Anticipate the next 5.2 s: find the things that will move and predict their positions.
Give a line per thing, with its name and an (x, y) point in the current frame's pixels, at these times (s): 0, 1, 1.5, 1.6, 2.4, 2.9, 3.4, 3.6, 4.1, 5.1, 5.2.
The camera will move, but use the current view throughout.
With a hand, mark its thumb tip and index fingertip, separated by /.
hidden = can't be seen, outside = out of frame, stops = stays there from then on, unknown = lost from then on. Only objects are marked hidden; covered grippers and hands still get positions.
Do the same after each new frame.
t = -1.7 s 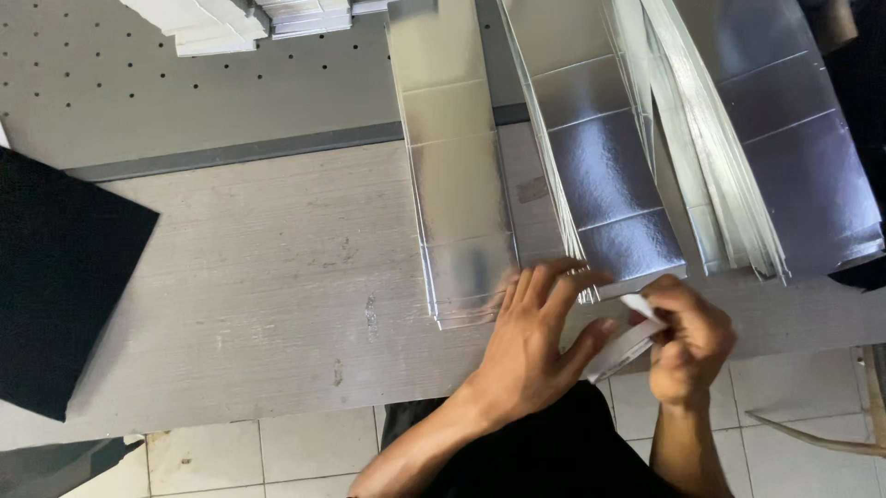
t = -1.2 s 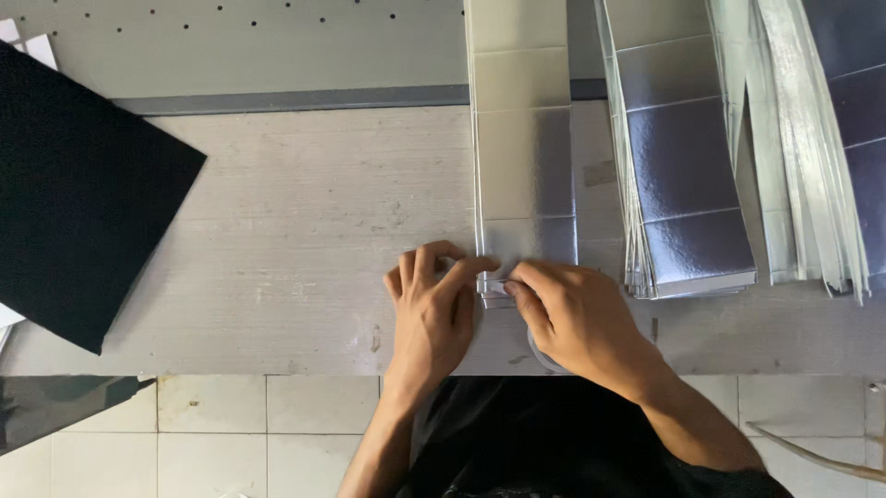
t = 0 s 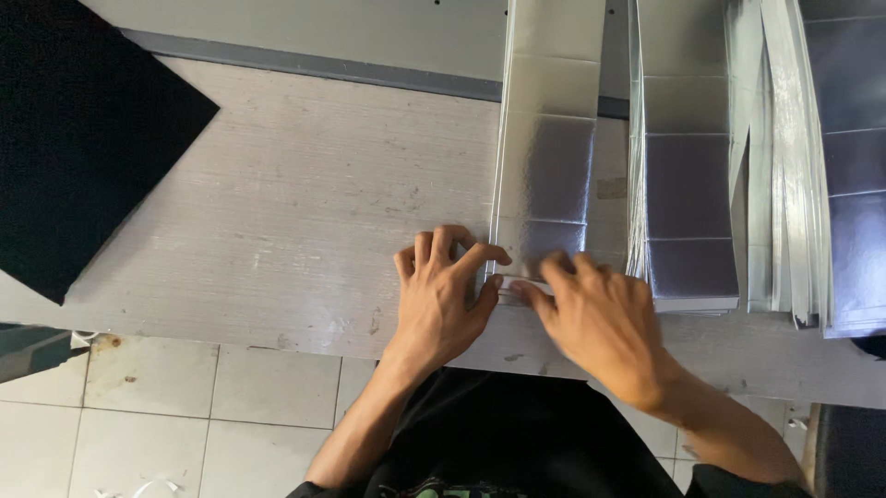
white tape roll: (578, 344) (615, 347) (617, 349) (617, 349) (624, 350) (617, 347) (700, 385) (730, 356) (779, 386) (580, 354) (575, 340)
creased silver cardboard sheet: (548, 127) (548, 127) (563, 128) (564, 126) (567, 130) (567, 131) (566, 129) (565, 132) (662, 110) (728, 150) (728, 150)
left hand: (497, 286)/(502, 264) (504, 284)/(509, 260) (519, 276)/(525, 253) (510, 272)/(521, 254) (510, 273)/(516, 261) (579, 288)/(607, 231) (588, 277)/(602, 226) (564, 300)/(598, 241) (728, 290)/(768, 259) (561, 323)/(553, 320) (524, 295)/(525, 274)
right hand: (525, 289)/(552, 271) (575, 288)/(599, 299) (578, 290)/(595, 299) (582, 291)/(597, 302) (588, 287)/(600, 301) (595, 286)/(598, 296) (732, 414)/(714, 414) (806, 369)/(755, 325) outside (578, 323)/(572, 332) (569, 307)/(575, 322)

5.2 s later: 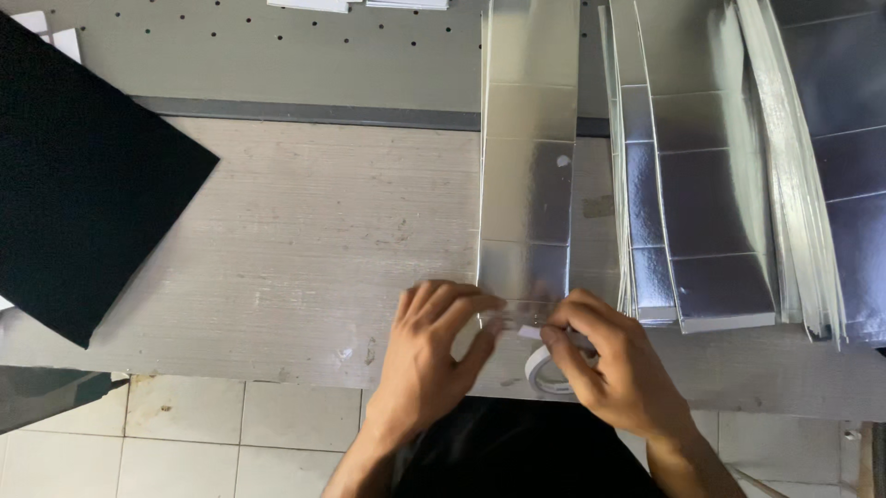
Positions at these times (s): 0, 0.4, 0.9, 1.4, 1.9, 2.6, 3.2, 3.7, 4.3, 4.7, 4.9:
white tape roll: (556, 368) (531, 364) (527, 366) (527, 364) (559, 366) (605, 367) (601, 370) (604, 371) (606, 369) (608, 370) (617, 406)
left hand: (500, 326)/(501, 304) (470, 308)/(480, 295) (463, 307)/(484, 291) (479, 305)/(488, 283) (482, 307)/(492, 285) (484, 305)/(494, 285) (549, 319)/(521, 263) (491, 308)/(516, 275) (556, 309)/(577, 247) (564, 310)/(574, 247) (563, 300)/(573, 247)
right hand: (548, 334)/(556, 350) (499, 305)/(506, 317) (493, 300)/(498, 310) (492, 301)/(501, 310) (520, 315)/(534, 313) (562, 310)/(594, 322) (563, 313)/(588, 320) (563, 311)/(588, 319) (585, 303)/(589, 322) (581, 308)/(587, 327) (598, 433)/(634, 424)

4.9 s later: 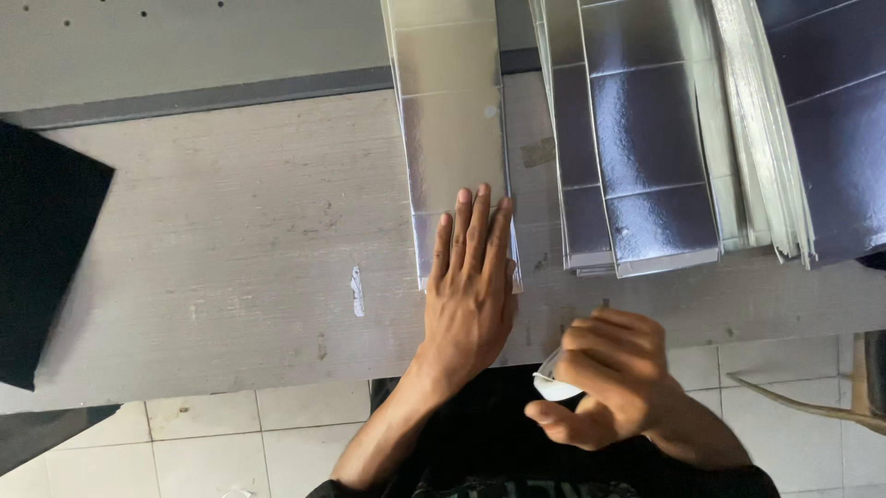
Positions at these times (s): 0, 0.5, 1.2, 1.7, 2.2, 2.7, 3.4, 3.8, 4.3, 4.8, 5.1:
white tape roll: (558, 376) (630, 346) (564, 366) (477, 340) (475, 340) (475, 340) (562, 336) (558, 336) stops
creased silver cardboard sheet with a spot: (451, 108) (459, 91) (618, 83) stops
left hand: (504, 264)/(506, 205) (513, 266)/(531, 212) (486, 284)/(492, 240) (408, 282)/(418, 267) (405, 286)/(423, 279) (421, 287)/(425, 273) (428, 287)/(434, 273) (428, 287)/(434, 272) (486, 279)/(447, 234) (426, 304)/(451, 242) (421, 301)/(449, 242)
right hand: (533, 412)/(582, 390) (670, 329)/(668, 349) (556, 413)/(543, 284) (448, 293)/(454, 299) (434, 278)/(441, 280) (432, 277)/(443, 281) (515, 289)/(544, 295) (504, 279)/(542, 292) (495, 281)/(538, 289) (504, 272)/(542, 285) (507, 278)/(534, 273)

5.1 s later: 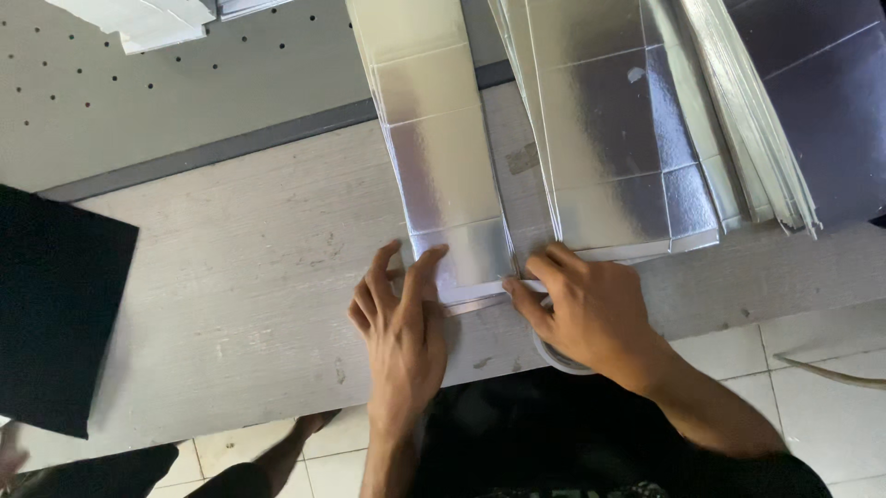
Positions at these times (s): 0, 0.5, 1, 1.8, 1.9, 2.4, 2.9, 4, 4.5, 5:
white tape roll: (565, 342) (565, 342) (571, 358) (658, 337) (669, 341) (673, 318) (664, 314) (493, 347) (507, 348) (573, 326)
creased silver cardboard sheet: (439, 123) (440, 123) (439, 124) (503, 90) (576, 90) (597, 101) (578, 102) stops
left hand: (425, 317)/(444, 257) (507, 275)/(506, 215) (511, 272)/(498, 213) (581, 262)/(593, 215) (660, 277)/(683, 233) (614, 281)/(601, 211) (581, 310)/(573, 250) (410, 316)/(432, 280) (431, 305)/(434, 283) (432, 303)/(437, 280)
right hand: (507, 285)/(534, 276) (534, 278)/(526, 279) (516, 333)/(548, 334) (712, 326)/(696, 329) (722, 342)/(698, 332) (661, 252)/(691, 235) (681, 300)/(696, 262) (440, 289)/(452, 291) (447, 297)/(469, 287) (521, 283)/(534, 286)

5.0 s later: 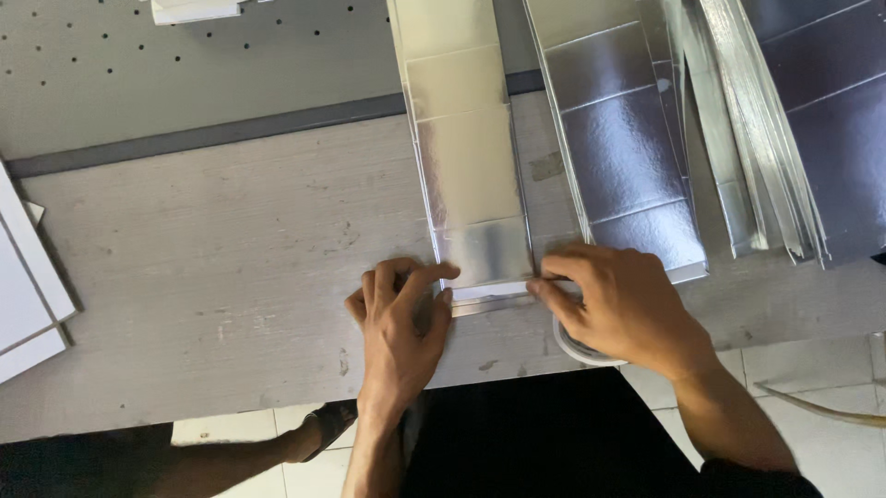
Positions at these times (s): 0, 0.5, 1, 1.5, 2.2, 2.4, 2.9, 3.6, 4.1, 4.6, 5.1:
white tape roll: (587, 333) (583, 338) (584, 340) (584, 340) (584, 343) (639, 361) (664, 319) (679, 348) (659, 348) (706, 362) (628, 363)
creased silver cardboard sheet: (462, 125) (462, 125) (462, 125) (462, 125) (462, 125) (462, 125) (469, 130) (470, 100) (620, 88) (639, 84) (632, 91)
left hand: (448, 300)/(456, 277) (446, 300)/(458, 276) (481, 286)/(465, 279) (478, 278)/(501, 228) (528, 274)/(521, 213) (530, 268)/(523, 210) (494, 275)/(524, 239) (504, 298)/(523, 244) (670, 294)/(695, 240) (677, 283)/(718, 230) (633, 372)/(616, 333)
right hand: (538, 287)/(550, 291) (526, 280)/(541, 274) (532, 285)/(554, 284) (546, 282)/(551, 284) (543, 295)/(547, 300) (624, 359)/(643, 373) (735, 316)/(682, 275) (641, 319)/(673, 252) (634, 299)/(671, 236) (699, 320)/(705, 304) (642, 340)/(628, 353)

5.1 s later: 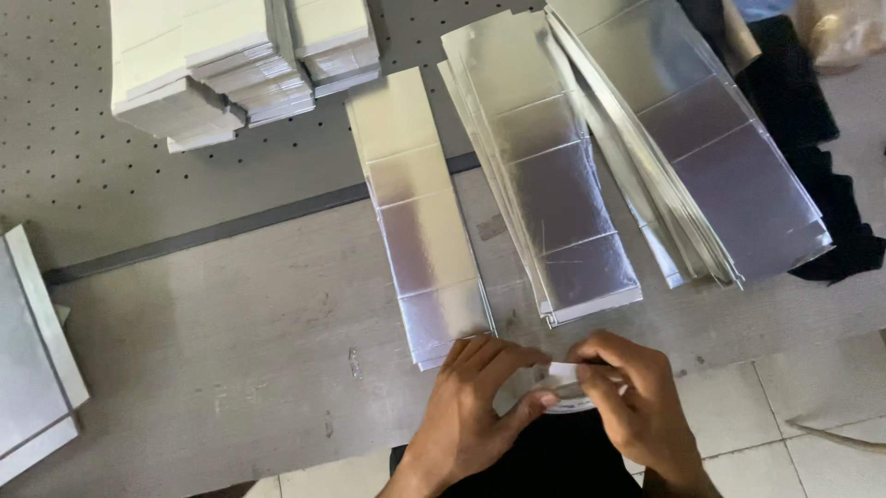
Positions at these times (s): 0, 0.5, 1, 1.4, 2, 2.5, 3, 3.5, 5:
white tape roll: (568, 391) (511, 396) (516, 397) (525, 400) (532, 402) (534, 407) (533, 407) (534, 413) (517, 405)
left hand: (555, 395)/(545, 363) (405, 348)/(387, 313) (428, 342)/(403, 299) (448, 344)/(423, 300) (450, 341)/(427, 302) (444, 344)/(423, 305) (444, 349)/(426, 308) (434, 351)/(419, 313) (472, 368)/(473, 359)
right hand: (574, 369)/(569, 383) (482, 348)/(485, 352) (496, 340)/(496, 344) (506, 342)/(507, 349) (513, 340)/(514, 345) (511, 346)/(512, 353) (514, 346)/(512, 351) (511, 346)/(513, 355) (492, 365)/(483, 365)

